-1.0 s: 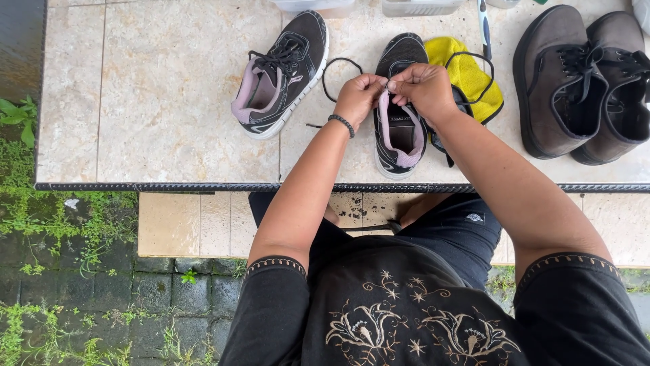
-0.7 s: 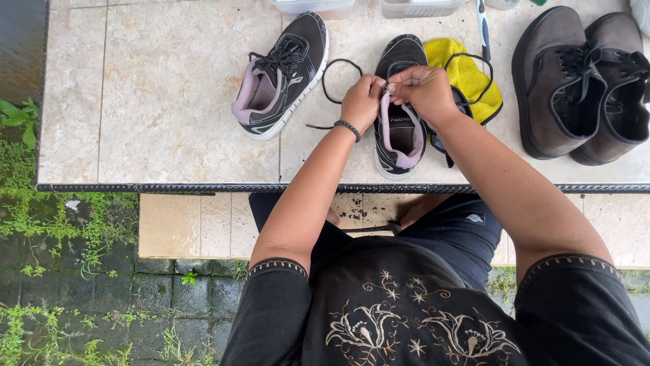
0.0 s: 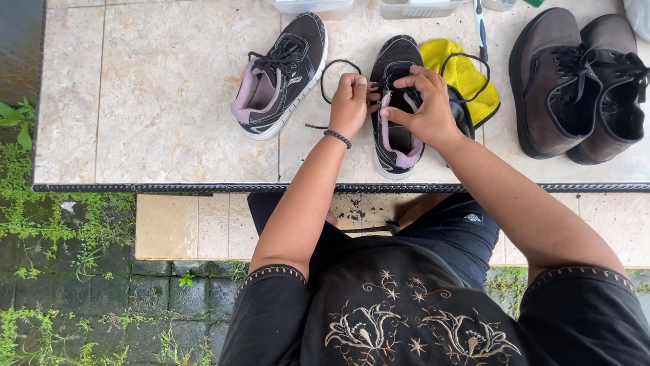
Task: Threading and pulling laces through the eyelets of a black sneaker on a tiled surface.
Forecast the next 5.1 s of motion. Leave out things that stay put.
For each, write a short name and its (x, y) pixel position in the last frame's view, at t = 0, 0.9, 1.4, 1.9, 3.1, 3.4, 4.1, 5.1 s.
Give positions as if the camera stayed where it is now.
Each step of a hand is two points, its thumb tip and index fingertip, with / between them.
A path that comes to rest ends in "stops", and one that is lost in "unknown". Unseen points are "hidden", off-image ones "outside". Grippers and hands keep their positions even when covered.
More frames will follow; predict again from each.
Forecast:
black shoelace: (386, 85) (388, 93) (387, 91) (388, 92) (389, 89) (388, 90) (389, 89) (412, 86)
left hand: (363, 79)/(365, 82) (372, 88)/(374, 92) (381, 90)/(375, 82) (380, 93)/(380, 96) (377, 86)/(380, 89) (381, 88)/(384, 84) (377, 86)/(381, 89) (397, 83)/(394, 82)
right hand: (382, 112)/(395, 85) (400, 107)/(401, 101) (394, 99)/(391, 94) (389, 95)/(393, 96) (402, 91)/(389, 90) (398, 92)/(389, 93) (397, 91)/(390, 92) (431, 85)/(433, 100)

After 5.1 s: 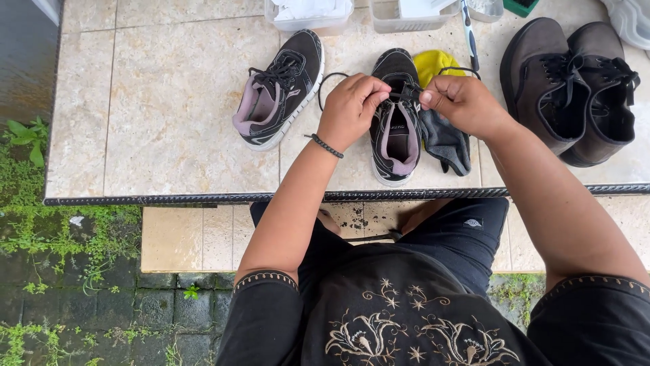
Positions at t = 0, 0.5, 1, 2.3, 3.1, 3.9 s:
black sneaker with lilac lining: (395, 119) (395, 119) (395, 119) (395, 118) (396, 117) (367, 114)
black sneaker with lilac lining: (279, 90) (279, 90) (279, 90) (279, 90) (279, 90) (314, 60)
black shoelace: (404, 96) (405, 89) (400, 94) (418, 72) (388, 100) (384, 102)
left hand: (389, 93)/(386, 92) (357, 87)/(352, 95) (355, 124)/(355, 97) (415, 103)/(412, 72) (299, 95)/(280, 60) (281, 64)/(272, 49)
right hand: (422, 94)/(425, 108) (460, 89)/(459, 101) (442, 90)/(439, 98) (445, 49)/(445, 50) (412, 132)/(402, 100) (379, 109)/(375, 89)

